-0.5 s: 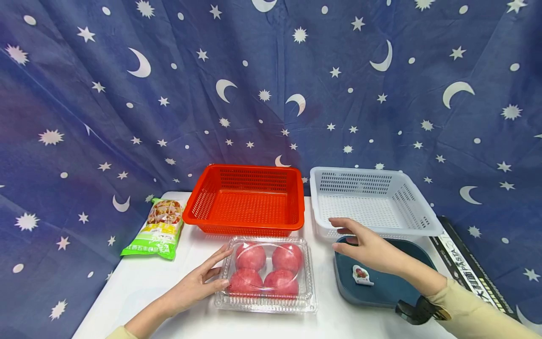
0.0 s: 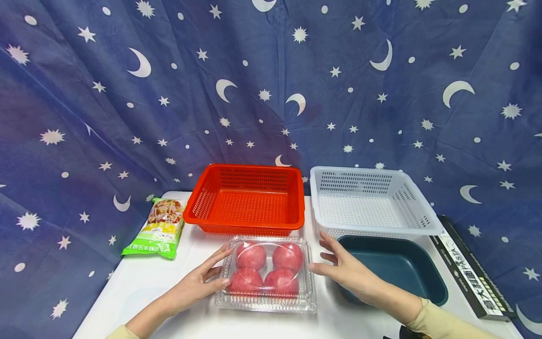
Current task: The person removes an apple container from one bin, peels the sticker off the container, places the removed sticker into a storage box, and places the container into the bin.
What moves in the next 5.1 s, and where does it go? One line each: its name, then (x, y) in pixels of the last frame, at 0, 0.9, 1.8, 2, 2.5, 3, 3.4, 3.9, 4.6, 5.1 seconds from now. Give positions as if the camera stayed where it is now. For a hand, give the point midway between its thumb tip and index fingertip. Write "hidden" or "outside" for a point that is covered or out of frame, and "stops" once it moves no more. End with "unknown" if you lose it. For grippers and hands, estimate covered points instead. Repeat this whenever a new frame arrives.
clear plastic container of red apples: (267, 270) (266, 270) (264, 269) (264, 271) (264, 273) (264, 274) (264, 274) (264, 275) (276, 248) (285, 214)
left hand: (229, 264) (229, 264) (226, 264) (226, 263) (223, 261) (198, 232) (189, 220) (192, 218) stops
right hand: (314, 247) (304, 267) (298, 263) (296, 265) (297, 270) (298, 272) (299, 271) (302, 269) (318, 243) (324, 214)

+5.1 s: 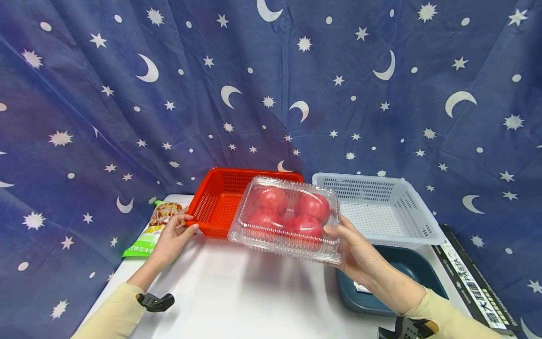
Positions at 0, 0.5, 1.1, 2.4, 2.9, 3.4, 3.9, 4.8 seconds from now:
clear plastic container of red apples: (286, 218) (291, 194) (285, 177) (260, 175) (254, 179) (250, 184) (249, 191) (247, 198)
right hand: (326, 219) (327, 196) (316, 177) (286, 175) (279, 178) (273, 181) (268, 186) (267, 192)

